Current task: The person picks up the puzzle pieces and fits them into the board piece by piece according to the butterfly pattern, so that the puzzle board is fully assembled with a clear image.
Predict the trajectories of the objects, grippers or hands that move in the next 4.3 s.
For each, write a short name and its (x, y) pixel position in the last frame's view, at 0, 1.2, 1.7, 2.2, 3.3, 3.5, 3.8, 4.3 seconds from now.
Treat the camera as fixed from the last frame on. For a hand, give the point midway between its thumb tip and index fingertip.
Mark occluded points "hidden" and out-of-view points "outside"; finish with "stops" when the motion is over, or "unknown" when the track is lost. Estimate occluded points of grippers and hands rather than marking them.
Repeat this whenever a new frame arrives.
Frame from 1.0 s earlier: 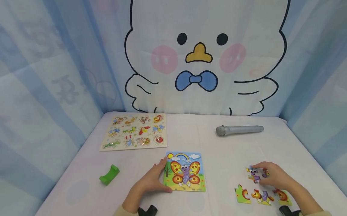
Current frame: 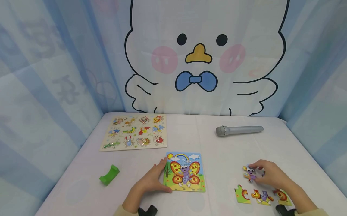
butterfly face puzzle piece: (251, 173) (216, 167) (202, 167) (191, 168) (185, 170) stops
right hand: (250, 173) (217, 165) (204, 166) (192, 168) (185, 170) stops

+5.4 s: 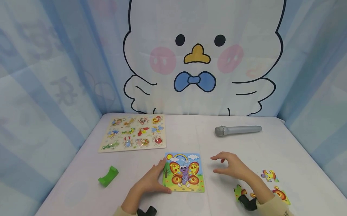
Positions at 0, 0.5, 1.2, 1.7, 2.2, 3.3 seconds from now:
yellow upper wing puzzle piece: (270, 176) (270, 176) (270, 176) (269, 176) (271, 175) (253, 169)
right hand: (213, 164) (234, 166) (263, 171) (271, 175) (272, 175) (255, 171)

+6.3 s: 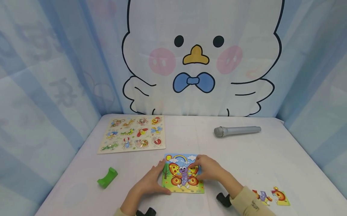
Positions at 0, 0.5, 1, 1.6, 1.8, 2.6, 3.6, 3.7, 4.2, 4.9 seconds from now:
green corner puzzle piece: (241, 196) (241, 196) (241, 196) (241, 196) (241, 196) (241, 195) (236, 193) (232, 192) (208, 181) (182, 177)
right hand: (193, 173) (193, 172) (194, 172) (209, 175) (218, 178) (240, 193) (235, 193) (232, 191) (210, 181) (184, 176)

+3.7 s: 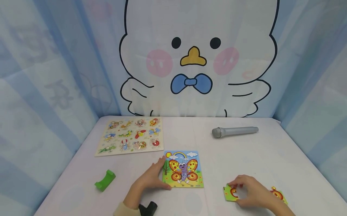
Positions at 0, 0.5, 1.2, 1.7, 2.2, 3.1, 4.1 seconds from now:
green corner puzzle piece: (230, 193) (206, 182) (180, 178) (172, 177) stops
right hand: (231, 192) (209, 182) (182, 178) (174, 178) (172, 178) (193, 169) (244, 189)

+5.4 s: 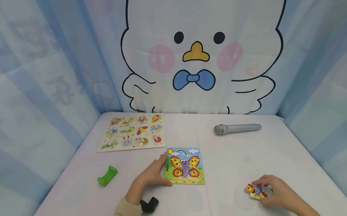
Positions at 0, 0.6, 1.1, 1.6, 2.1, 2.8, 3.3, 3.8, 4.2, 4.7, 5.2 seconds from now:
purple butterfly body puzzle piece: (255, 191) (236, 182) (215, 175) (197, 173) (187, 174) stops
right hand: (255, 192) (235, 182) (214, 175) (198, 174) (187, 174) (185, 175) (184, 175) (185, 175) (195, 172) (227, 176) (263, 189)

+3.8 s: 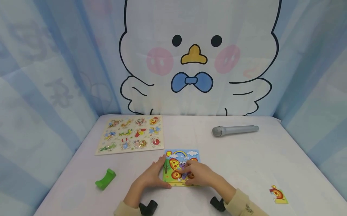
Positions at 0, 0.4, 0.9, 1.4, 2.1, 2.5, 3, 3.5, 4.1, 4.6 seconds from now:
yellow-orange corner puzzle piece: (278, 195) (278, 195) (278, 195) (278, 195) (278, 196) (275, 194) (256, 187) (228, 178) (205, 176) (194, 176)
right hand: (183, 177) (194, 174) (225, 177) (262, 190) (275, 194) (273, 193) (255, 188) (227, 178) (205, 176) (197, 177)

